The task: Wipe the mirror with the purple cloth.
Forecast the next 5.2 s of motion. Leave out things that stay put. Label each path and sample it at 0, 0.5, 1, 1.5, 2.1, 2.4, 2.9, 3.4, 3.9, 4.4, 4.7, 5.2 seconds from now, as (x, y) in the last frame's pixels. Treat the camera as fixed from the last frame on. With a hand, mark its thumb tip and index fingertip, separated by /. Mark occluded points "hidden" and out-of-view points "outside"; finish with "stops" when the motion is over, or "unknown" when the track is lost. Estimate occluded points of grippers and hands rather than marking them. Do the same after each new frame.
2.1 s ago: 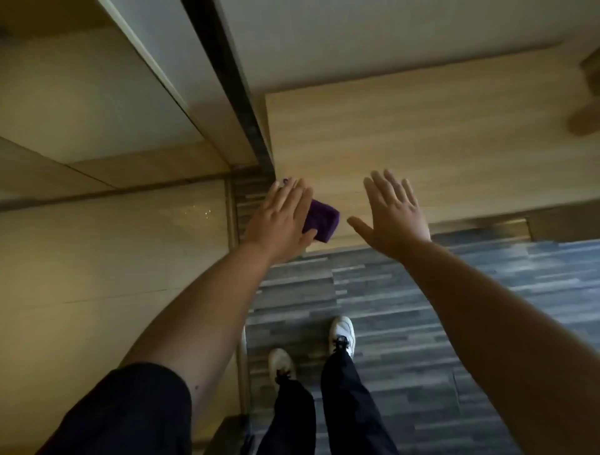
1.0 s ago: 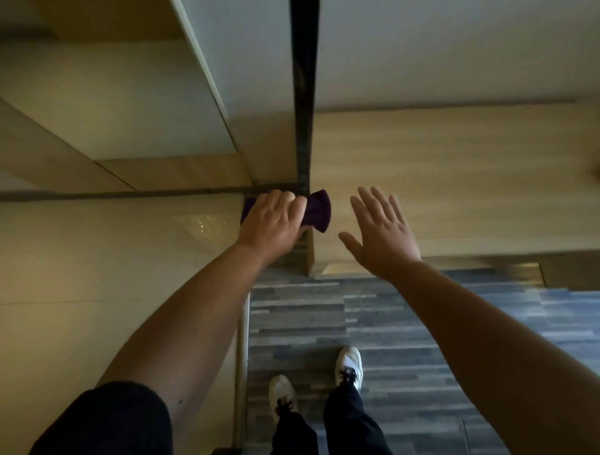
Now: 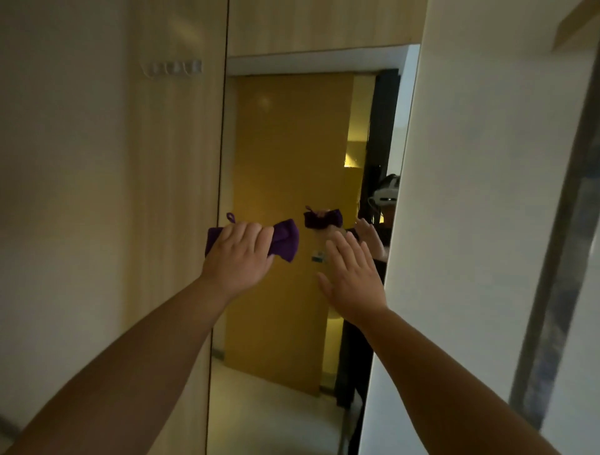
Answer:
purple cloth: (253, 242) (247, 167) (241, 129) (245, 74) (244, 154) (240, 204) (276, 74) (281, 149) (275, 195) (324, 48) (321, 108) (308, 204)
left hand: (267, 251)/(260, 230) (259, 173)/(252, 157) (252, 132)/(247, 118) (258, 76)/(252, 55) (256, 166)/(255, 141) (246, 216)/(253, 197) (287, 74)/(286, 52) (294, 160)/(297, 136) (283, 202)/(289, 186) (338, 50)/(337, 23) (336, 118)/(337, 91) (316, 219)/(321, 195)
right hand: (316, 270)/(328, 238) (302, 188)/(314, 166) (289, 136)/(305, 113) (290, 137)/(307, 112) (291, 136)/(307, 114) (305, 140)/(322, 118) (327, 145)/(345, 123) (328, 146)/(343, 125) (357, 145)/(377, 124) (363, 150)/(378, 126) (363, 149)/(378, 125) (376, 150)/(392, 130)

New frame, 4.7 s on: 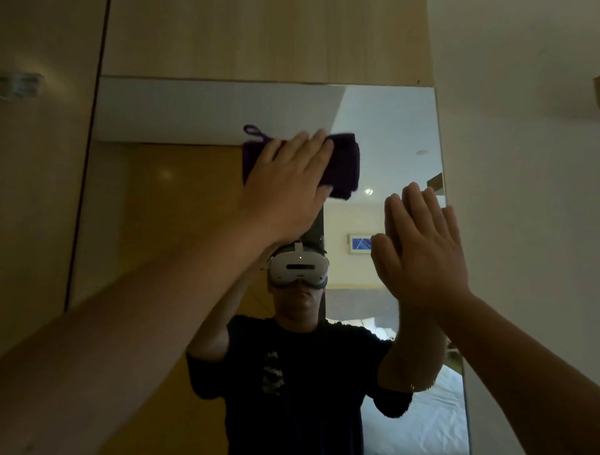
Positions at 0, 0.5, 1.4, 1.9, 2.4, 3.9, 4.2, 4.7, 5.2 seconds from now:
purple cloth: (301, 167) (290, 347) (346, 154) (340, 335) (404, 84) (252, 392) (90, 348) (134, 335) outside
left hand: (328, 183)/(323, 142) (307, 375)/(311, 324) (373, 169)/(365, 130) (359, 356)/(362, 312) (427, 95)/(422, 60) (264, 391)/(273, 357) (117, 359)/(108, 318) (163, 362)/(164, 307) outside
right hand: (382, 234)/(395, 195) (406, 235)/(417, 202) (420, 242)/(420, 207) (469, 227)/(478, 197) (456, 239)/(469, 205) (379, 348)/(377, 299) (236, 400)/(255, 348) stops

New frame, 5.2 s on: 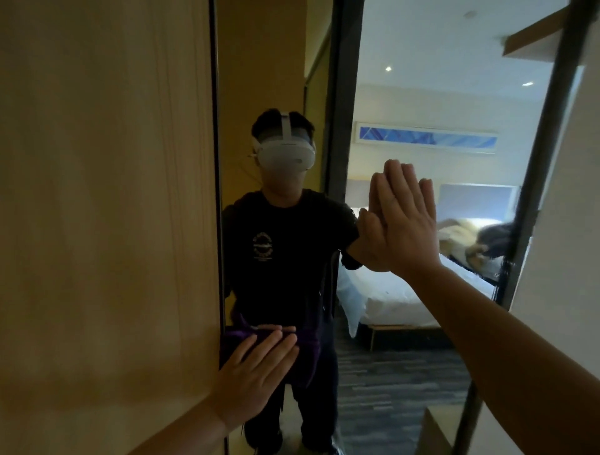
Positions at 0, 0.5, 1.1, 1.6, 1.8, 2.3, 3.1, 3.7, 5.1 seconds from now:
purple cloth: (272, 355) (345, 72) (346, 240) (340, 320) (363, 262) (427, 105) (404, 310) (481, 144) (505, 193)
left hand: (277, 366)/(294, 342) (357, 88)/(367, 42) (364, 264)/(372, 225) (351, 325)/(365, 305) (366, 261)/(382, 240) (453, 132)/(455, 81) (417, 307)/(424, 290) (502, 167)/(510, 127) (526, 212)/(530, 175)
right hand: (368, 208)/(382, 170) (431, 216)/(451, 177) (430, 217)/(452, 179) (451, 216)/(469, 178) (477, 219)/(493, 183) (476, 220)/(484, 187) (510, 233)/(521, 200) (549, 226)/(556, 194) (538, 230)/(556, 199)

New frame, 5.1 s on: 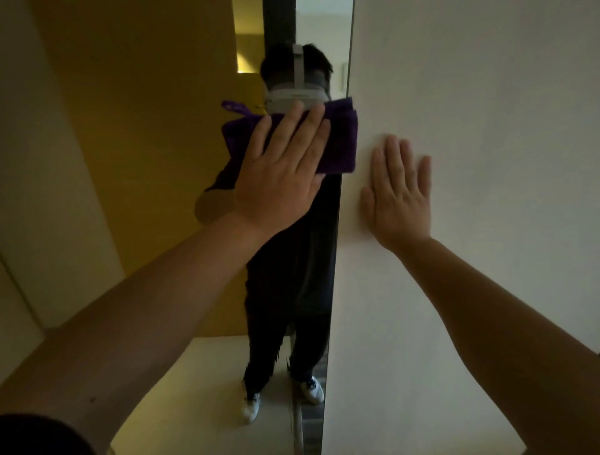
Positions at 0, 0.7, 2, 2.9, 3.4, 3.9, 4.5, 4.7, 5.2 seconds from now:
purple cloth: (292, 141) (300, 322) (80, 305) (103, 309) (53, 264) (135, 396) (117, 235) (143, 261) (175, 386)
left hand: (321, 163)/(319, 117) (310, 331)/(324, 310) (88, 306)/(101, 286) (123, 313)/(112, 296) (83, 274)/(65, 241) (151, 404)/(150, 387) (140, 248)/(128, 212) (167, 275)/(161, 242) (190, 395)/(192, 377)
right hand: (367, 184)/(384, 146) (366, 183)/(381, 145) (196, 313)/(205, 273) (205, 338)/(217, 306) (205, 340)/(220, 306) (219, 342)/(236, 308) (246, 334)/(263, 304) (247, 334)/(262, 304) (264, 344)/(286, 314)

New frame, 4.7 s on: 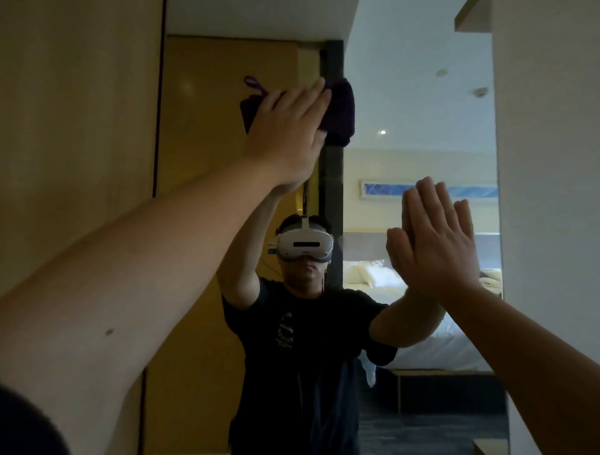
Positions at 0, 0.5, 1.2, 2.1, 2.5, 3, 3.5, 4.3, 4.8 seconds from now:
purple cloth: (299, 116) (280, 334) (348, 91) (358, 297) (361, 277) (408, 119) (395, 346) (457, 106) (463, 306)
left hand: (323, 128)/(323, 94) (298, 356)/(308, 316) (367, 99)/(366, 64) (376, 317)/(385, 279) (373, 281)/(380, 253) (435, 133)/(434, 98) (414, 362)/(422, 325) (486, 117)/(484, 82) (487, 327)/(490, 289)
right hand: (397, 226)/(414, 187) (424, 233)/(445, 196) (432, 239)/(451, 203) (435, 239)/(452, 202) (464, 253)/(471, 219) (465, 255)/(470, 220) (537, 258)/(542, 227) (525, 261)/(540, 229) (528, 260)/(536, 231)

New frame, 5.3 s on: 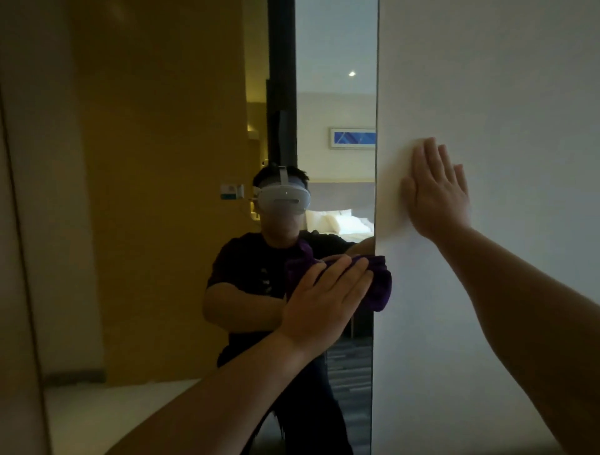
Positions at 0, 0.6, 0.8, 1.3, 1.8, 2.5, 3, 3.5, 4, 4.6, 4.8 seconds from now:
purple cloth: (337, 284) (126, 253) (83, 245) (76, 277) (83, 217) (105, 448) (158, 188) (166, 399) (166, 388) (228, 219) (235, 364)
left hand: (347, 290)/(363, 269) (140, 260)/(141, 230) (101, 248)/(101, 221) (96, 277)/(101, 256) (110, 226)/(103, 193) (120, 445)/(137, 420) (173, 200)/(175, 164) (182, 414)/(191, 382) (175, 386)/(195, 364) (249, 235)/(250, 202) (248, 375)/(262, 349)
right hand: (409, 176)/(423, 147) (238, 315)/(249, 270) (235, 317)/(248, 275) (196, 324)/(205, 283) (203, 324)/(210, 287) (204, 327)/(210, 287) (249, 316)/(267, 276) (249, 315)/(266, 276) (300, 311)/(324, 270) stops

